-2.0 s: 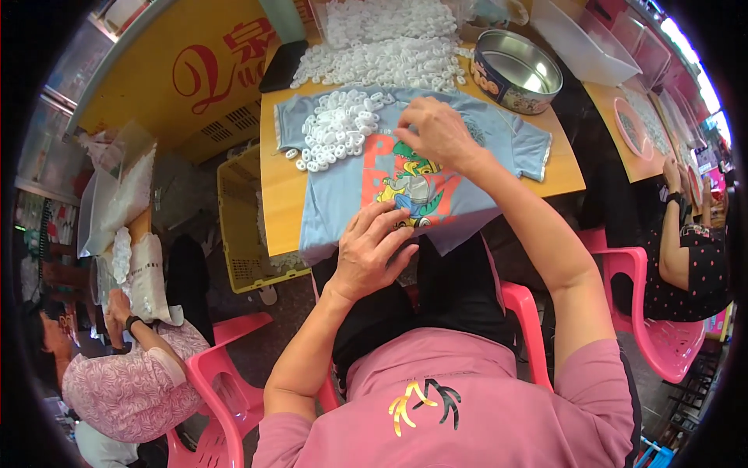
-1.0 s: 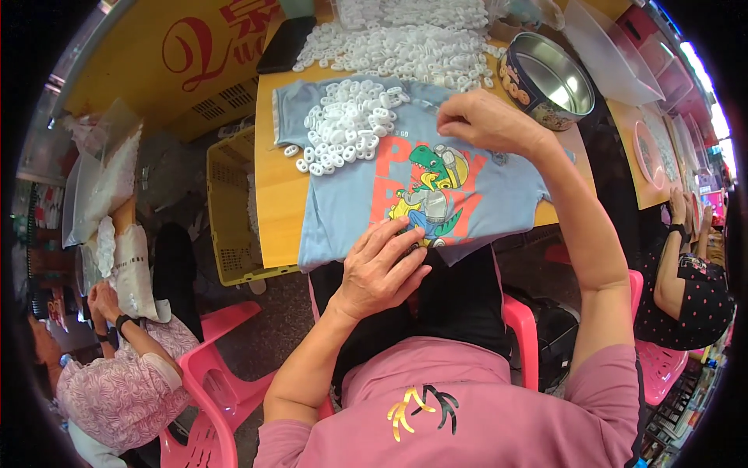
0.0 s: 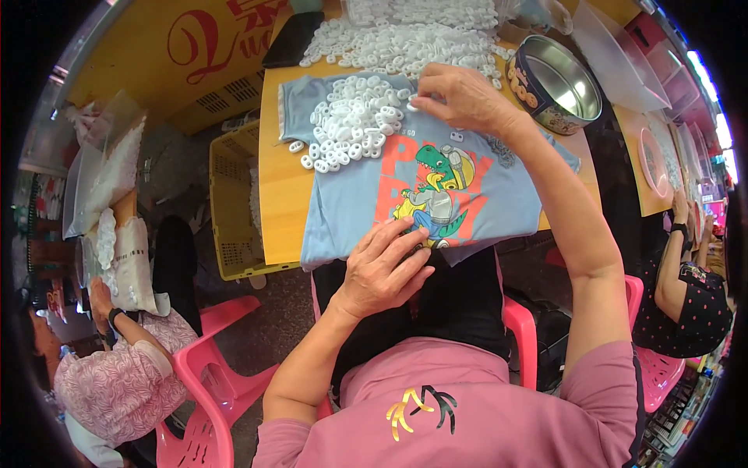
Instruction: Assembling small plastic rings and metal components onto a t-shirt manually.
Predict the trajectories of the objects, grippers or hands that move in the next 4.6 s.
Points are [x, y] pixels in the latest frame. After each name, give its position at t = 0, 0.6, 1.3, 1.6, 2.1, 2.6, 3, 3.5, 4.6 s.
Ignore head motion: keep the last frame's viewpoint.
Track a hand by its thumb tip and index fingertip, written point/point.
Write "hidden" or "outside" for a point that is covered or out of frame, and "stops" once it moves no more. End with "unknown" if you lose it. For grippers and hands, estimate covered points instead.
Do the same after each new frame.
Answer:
left hand: [426, 265]/[425, 251] [390, 251]/[392, 239] [302, 159]/[302, 142] [305, 159]/[301, 149] [299, 150]/[293, 147] [302, 176]/[294, 170] [287, 167]/[282, 162] [324, 144]/[323, 131] [390, 187]/[393, 175]
right hand: [421, 99]/[425, 93] [420, 98]/[419, 91] [412, 117]/[407, 107] [409, 161]/[401, 152] [441, 193]/[436, 181] [437, 195]/[432, 184] [442, 196]/[439, 187] [446, 192]/[445, 183] [456, 132]/[456, 127]

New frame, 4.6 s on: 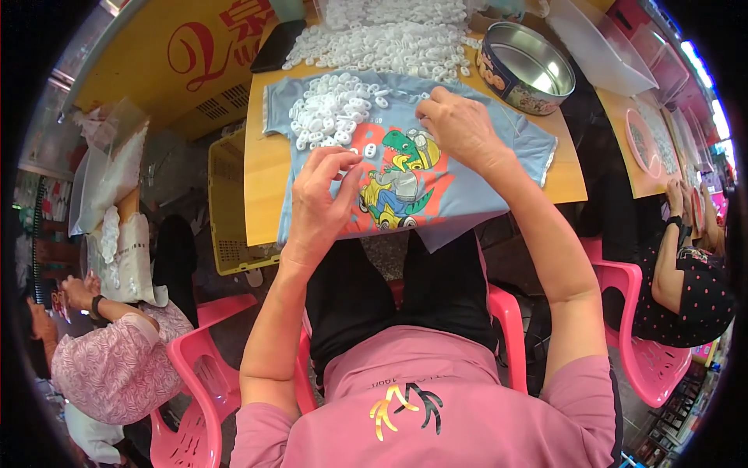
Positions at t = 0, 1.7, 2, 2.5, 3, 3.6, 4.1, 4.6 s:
small white plastic ring insert: [421, 103] [423, 204] [419, 201] [421, 209] [430, 218] stops
tiny metal spring: hidden [486, 125] [497, 119] [439, 200] [438, 212] [433, 217] stops
left hand: [357, 169]/[358, 158] [417, 204]/[419, 203] [412, 201]/[414, 202] [417, 215]/[418, 209] [425, 223]/[428, 216] [426, 223]/[423, 219] stops
right hand: [425, 120]/[426, 115] [490, 124]/[494, 120] [499, 126]/[498, 119] [451, 197]/[441, 192] [451, 201]/[441, 206] [441, 212]/[438, 210] [446, 207]/[438, 210] [439, 212]/[438, 214]

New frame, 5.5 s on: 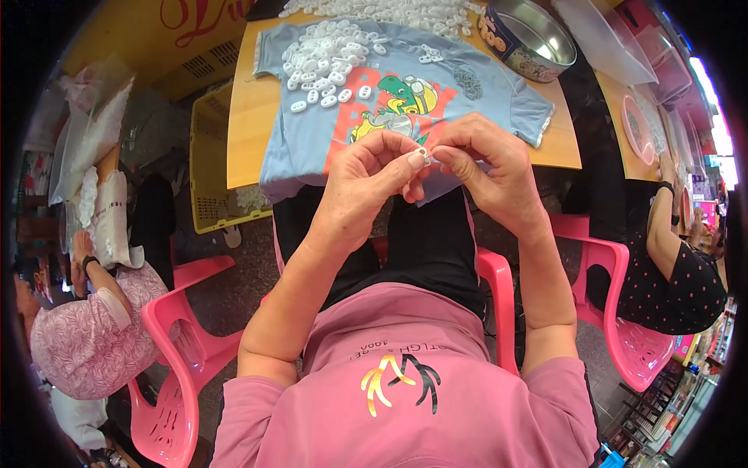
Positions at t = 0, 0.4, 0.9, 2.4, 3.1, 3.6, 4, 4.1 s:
white oval two-hole plastic shell: [365, 92] [365, 92] [365, 92] [365, 95] [382, 131] [380, 133] [373, 135] [373, 138]
small white plastic ring insert: [424, 156] [423, 151] [422, 149] [353, 134] [369, 141] stops
left hand: [419, 152]/[420, 155] [422, 153]/[419, 153] [419, 147]/[416, 149] [352, 136]/[353, 136] [366, 145]/[367, 141] [367, 148]/[366, 147] stops
right hand: [443, 150]/[444, 145] [433, 144]/[438, 149] [437, 143]/[439, 138] [373, 94]/[372, 85] [400, 125]/[387, 122] [397, 131]/[390, 124] [388, 141]/[386, 127] [388, 145]/[387, 129]

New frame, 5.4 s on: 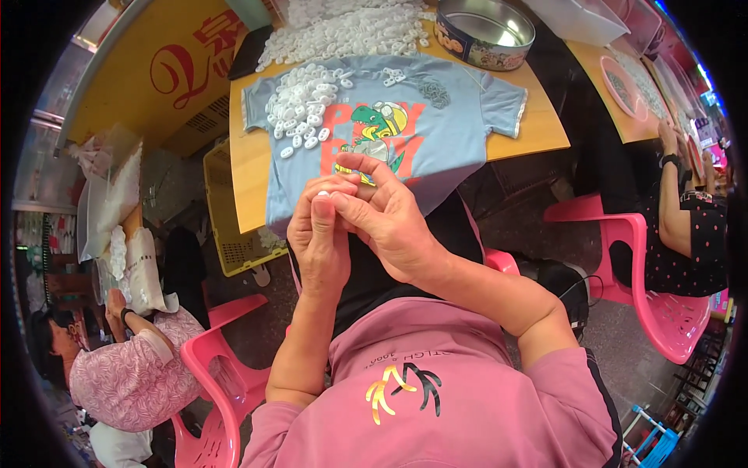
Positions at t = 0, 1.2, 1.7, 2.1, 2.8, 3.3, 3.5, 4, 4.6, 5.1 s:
small white plastic ring insert: hidden [393, 82] [381, 156] [397, 171] [393, 170] [394, 170] [395, 169] [390, 170] stops
tiny metal spring: hidden hidden hidden hidden hidden hidden [436, 113] [438, 112] [394, 165] [393, 165]
left hand: [319, 203]/[345, 189] [263, 184]/[246, 163] [374, 162]/[378, 157] [394, 171]/[395, 170] [388, 172]/[392, 172] stops
right hand: [339, 194]/[341, 156] [396, 84]/[392, 78] [392, 154]/[386, 146] [419, 165]/[412, 153] [468, 125]/[446, 108] [465, 119]/[451, 110] [449, 117]/[446, 111] [446, 114]/[446, 109] [404, 159]/[396, 155] [403, 162]/[398, 163]

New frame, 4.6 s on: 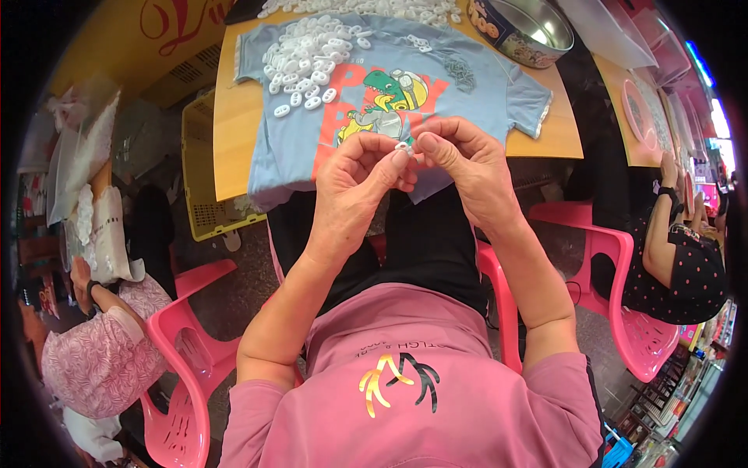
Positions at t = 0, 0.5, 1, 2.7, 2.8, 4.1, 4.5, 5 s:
white oval two-hole plastic shell: [328, 95] [328, 95] [328, 95] [328, 95] [328, 95] [333, 96] [339, 107] [365, 139]
small white plastic ring insert: [403, 149] [407, 150] [403, 150] [380, 157] [380, 157] [316, 159] [316, 158] [354, 152]
left hand: [402, 153]/[401, 148] [404, 154]/[405, 152] [405, 156]/[403, 155] [372, 156]/[370, 156] [373, 156]/[371, 157] [313, 163]/[316, 164] [314, 163]/[319, 163] [352, 157]/[353, 156]
right hand: [428, 139]/[416, 132] [426, 142]/[418, 141] [416, 148]/[413, 146] [391, 155]/[397, 145] [391, 156]/[398, 148] [341, 94]/[342, 84] [348, 99]/[347, 98] [386, 129]/[374, 126]

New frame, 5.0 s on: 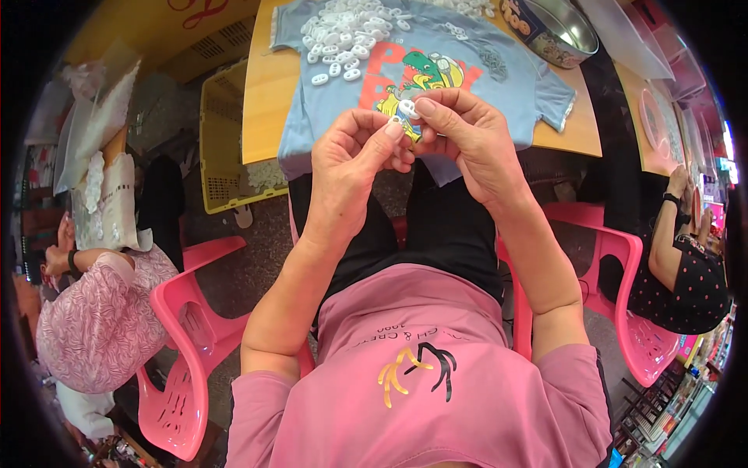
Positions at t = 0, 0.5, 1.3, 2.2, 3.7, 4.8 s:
white oval two-hole plastic shell: [408, 109] [417, 109] [419, 114] [426, 106] [420, 117] [218, 105]
small white plastic ring insert: [396, 121] [403, 122] [411, 122] [410, 119] [416, 126] hidden
left hand: [394, 125]/[394, 125] [404, 124]/[403, 126] [409, 126]/[409, 129] [410, 122]/[408, 125] [415, 130]/[414, 113] [227, 100]/[231, 88]
right hand: [429, 102]/[416, 99] [430, 113]/[427, 99] [432, 126]/[424, 104] [440, 109]/[428, 95] [440, 114]/[427, 82] [467, 94]/[457, 81]

